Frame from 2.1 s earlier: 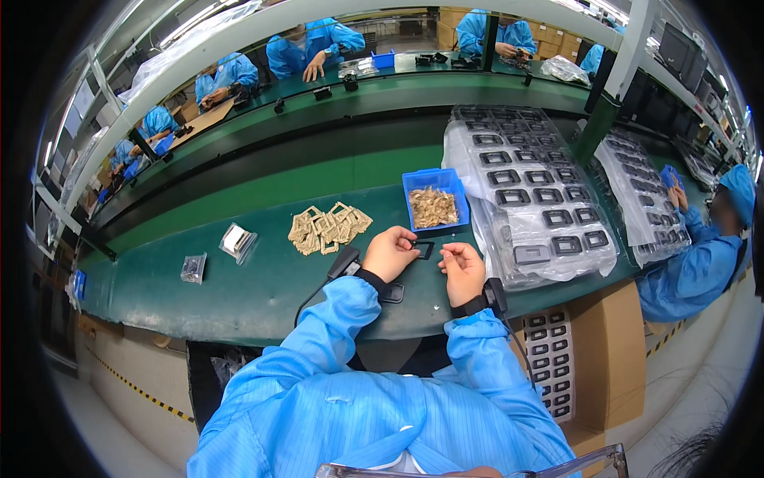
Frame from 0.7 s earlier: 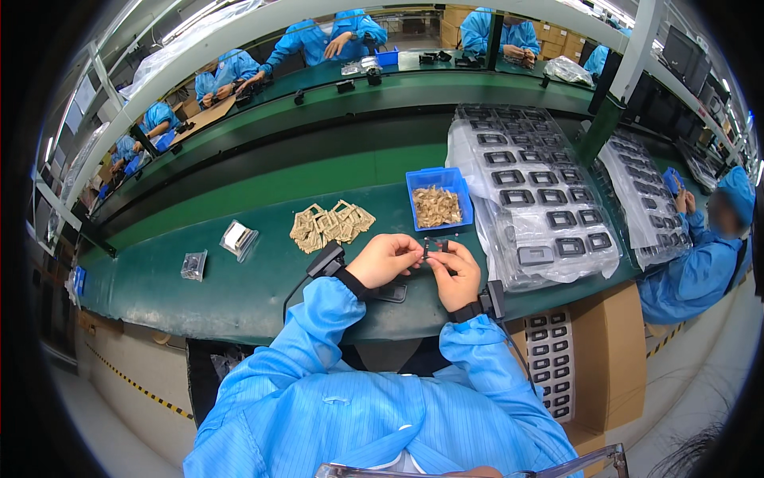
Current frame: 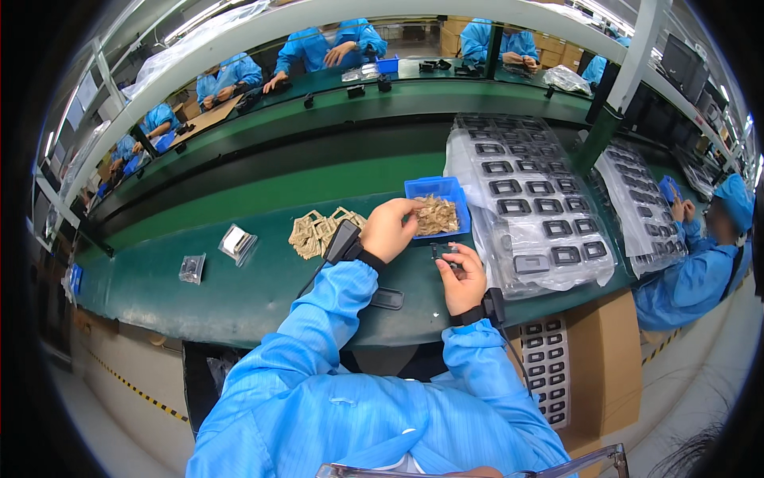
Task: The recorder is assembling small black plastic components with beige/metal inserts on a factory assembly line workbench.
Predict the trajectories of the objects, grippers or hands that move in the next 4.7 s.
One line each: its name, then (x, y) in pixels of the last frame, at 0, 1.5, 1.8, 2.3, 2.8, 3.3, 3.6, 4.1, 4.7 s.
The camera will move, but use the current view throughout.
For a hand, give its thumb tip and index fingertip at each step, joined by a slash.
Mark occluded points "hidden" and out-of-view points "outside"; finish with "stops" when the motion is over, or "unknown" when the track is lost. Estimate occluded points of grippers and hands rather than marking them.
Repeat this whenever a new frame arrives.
black adhesive gasket frame: (444, 252) (395, 299) (395, 298) (396, 300) (390, 299) hidden hidden hidden hidden
left hand: (416, 219)/(421, 206) (382, 314)/(384, 290) (382, 313)/(385, 295) (381, 311)/(384, 294) (374, 312)/(381, 302) (384, 335)/(383, 318) (380, 299)/(381, 287) (383, 296)/(383, 292) (380, 294)/(383, 280)
right hand: (438, 263)/(444, 256) (407, 306)/(406, 294) (406, 307)/(405, 294) (406, 308)/(404, 294) (403, 310)/(402, 296) (406, 300)/(407, 288) (403, 296)/(408, 299) (399, 300)/(405, 297) (405, 302)/(405, 289)

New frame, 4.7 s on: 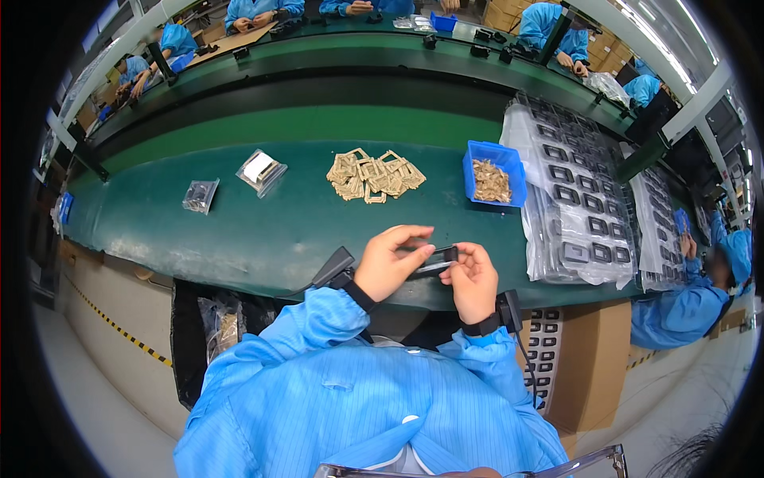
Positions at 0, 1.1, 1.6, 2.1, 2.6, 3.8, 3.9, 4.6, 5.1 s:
black plastic casing: (436, 261) (472, 260) (500, 252) (495, 265) (493, 295) (464, 286) (464, 288) (480, 268) (489, 266)
left hand: (428, 252)/(432, 237) (462, 244)/(460, 240) (481, 179)/(485, 171) (496, 231)/(502, 222) (478, 289)/(486, 278) (467, 275)/(472, 264) (466, 276)/(473, 265) (469, 287)/(479, 278) (480, 254)/(479, 246)
right hand: (448, 264)/(450, 251) (465, 281)/(480, 258) (514, 258)/(510, 248) (509, 265)/(505, 257) (504, 293)/(498, 288) (487, 285)/(481, 277) (486, 286)/(482, 277) (472, 298)/(482, 273) (487, 293)/(496, 273)

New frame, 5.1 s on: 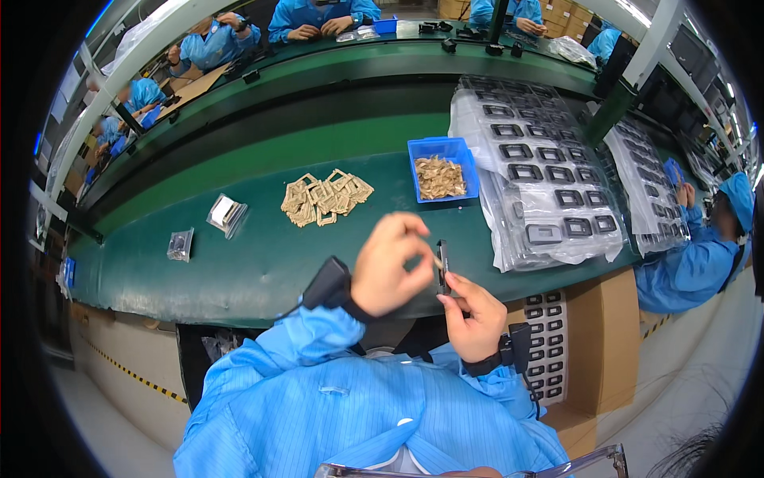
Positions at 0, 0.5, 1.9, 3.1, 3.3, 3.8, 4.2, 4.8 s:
black plastic casing: (443, 268) (466, 273) (434, 306) (438, 305) (423, 307) (540, 202) (531, 197) (531, 197)
black plastic casing: (543, 234) (543, 234) (543, 234) (543, 234) (543, 234) (543, 234) (543, 234) (561, 244)
left hand: (428, 258)/(424, 251) (426, 194)/(433, 183) (432, 299)/(416, 293) (422, 285)/(426, 295) (415, 294)/(421, 290) (384, 270)/(388, 264) (393, 270)/(394, 267) (394, 279)/(396, 275)
right hand: (447, 296)/(450, 275) (475, 277)/(476, 262) (468, 287)/(448, 287) (472, 287)/(452, 278) (446, 309)/(452, 295) (563, 217)/(558, 208) (557, 248)/(563, 237) (561, 249)/(567, 239)

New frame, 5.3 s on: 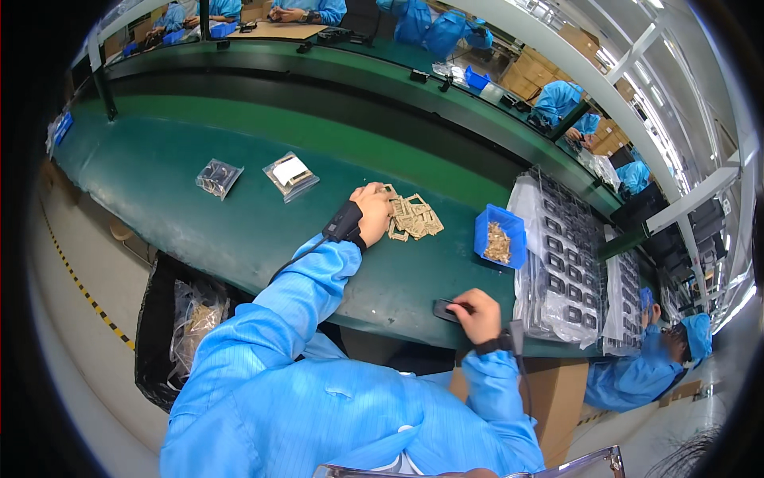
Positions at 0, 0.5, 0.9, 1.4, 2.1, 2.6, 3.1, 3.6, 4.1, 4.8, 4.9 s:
beige-backed adhesive gasket frame: hidden (458, 286) (457, 302) (461, 296) (480, 308) (491, 298) (479, 293) (486, 294) (487, 299) (481, 298) (480, 298)
beige-backed adhesive gasket frame: hidden (458, 276) (464, 287) (440, 265) (404, 232) stops
left hand: (386, 214)/(391, 208) (441, 302)/(456, 294) (460, 283)/(460, 276) (441, 256)/(442, 245) (475, 313)/(483, 300) (493, 291)/(496, 282) (488, 264)/(492, 259) (470, 303)/(473, 296) (481, 295)/(480, 293) (485, 239)/(481, 234) (487, 248)/(490, 239)
right hand: (452, 306)/(459, 300) (468, 286)/(458, 279) (468, 295)/(458, 291) (477, 296)/(468, 292) (480, 307)/(475, 301) (493, 298)/(488, 291) (489, 294)/(483, 290) (487, 296)/(481, 291) (476, 302)/(484, 296) (487, 300)/(484, 301) (485, 300)/(482, 300)

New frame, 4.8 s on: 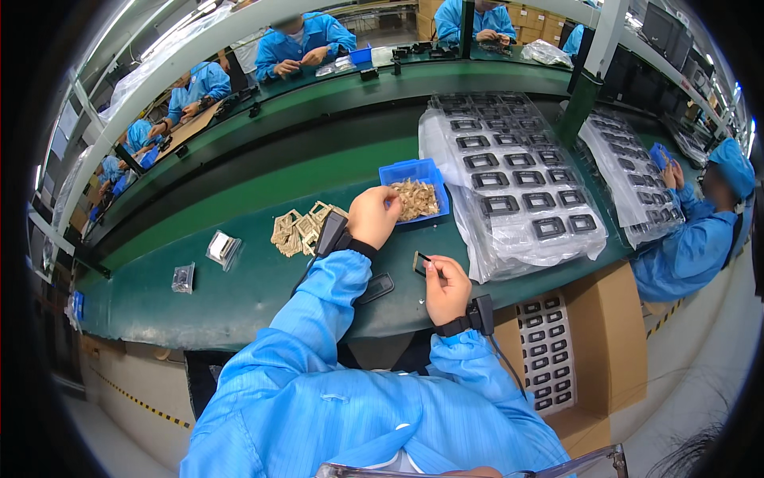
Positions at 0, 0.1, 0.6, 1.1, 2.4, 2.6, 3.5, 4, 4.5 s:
beige-backed adhesive gasket frame: (424, 265) (424, 266) (395, 306) (385, 289) (386, 288) hidden hidden hidden hidden
left hand: (399, 205)/(394, 201) (398, 214)/(399, 202) (380, 308)/(385, 299) (367, 310)/(363, 285) (372, 312)/(374, 296) (372, 311)/(375, 299) (379, 324)/(373, 311) (368, 308)/(368, 305) (366, 306)/(366, 302)
right hand: (431, 264)/(430, 266) (429, 265)/(428, 267) (406, 311)/(400, 296) (396, 297)/(389, 277) (394, 297)/(384, 275) (404, 268)/(399, 250) (421, 226)/(421, 219) (405, 239)/(409, 235) (396, 236)/(402, 235)

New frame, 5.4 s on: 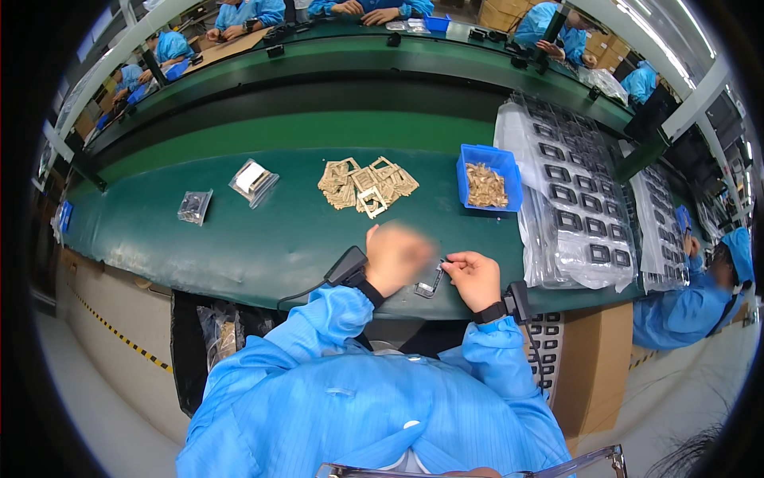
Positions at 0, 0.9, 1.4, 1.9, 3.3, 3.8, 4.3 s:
black plastic casing: (429, 280) (430, 276) (431, 282) (426, 285) (467, 269) (482, 270) (501, 274)
left hand: (427, 255)/(429, 249) (427, 263)/(433, 255) (430, 272)/(433, 265) (429, 276)/(429, 270) (464, 257)/(463, 255) (478, 256)/(475, 256) (485, 224)/(484, 220)
right hand: (446, 264)/(449, 258) (444, 267)/(447, 260) (446, 282)/(447, 264) (445, 282)/(446, 275) (458, 294)/(469, 282) (470, 293)/(483, 280) (503, 283)/(507, 275)

